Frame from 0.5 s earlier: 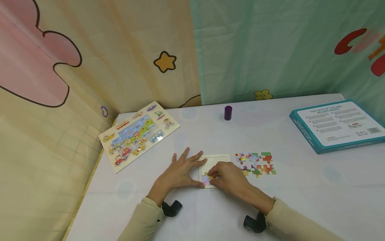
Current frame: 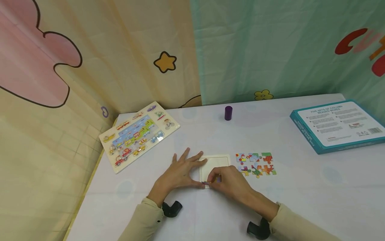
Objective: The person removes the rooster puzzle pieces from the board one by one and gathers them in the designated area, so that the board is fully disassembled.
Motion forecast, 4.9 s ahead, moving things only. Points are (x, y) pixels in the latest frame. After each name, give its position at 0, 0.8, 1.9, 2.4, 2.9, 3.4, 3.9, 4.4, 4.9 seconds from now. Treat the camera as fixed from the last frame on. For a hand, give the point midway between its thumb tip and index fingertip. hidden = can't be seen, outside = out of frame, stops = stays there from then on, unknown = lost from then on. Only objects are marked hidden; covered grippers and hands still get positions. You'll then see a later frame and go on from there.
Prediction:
lilac and pink corner puzzle piece: (206, 183) (228, 170) (246, 186) (246, 186) hidden hidden hidden hidden (246, 186)
yellow and lilac edge puzzle piece: hidden (215, 180) (215, 180) (215, 180) (215, 180) (215, 180) (215, 185) (217, 175) (256, 169)
right hand: (208, 185) (231, 170) (248, 184) (248, 183) (222, 179) (218, 181) (220, 186) (222, 177) (259, 168)

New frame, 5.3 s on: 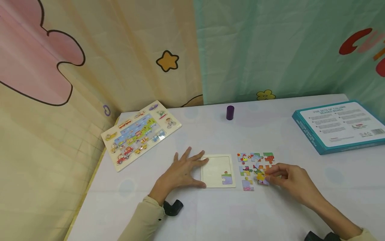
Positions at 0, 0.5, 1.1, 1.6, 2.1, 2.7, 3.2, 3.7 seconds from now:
green and lilac corner puzzle piece: (227, 179) (227, 179) (227, 179) (227, 179) (228, 180) (263, 172) (280, 184) (278, 184)
right hand: (266, 178) (266, 185) (239, 177) (229, 181) (229, 182) (266, 171) (284, 182) (281, 184)

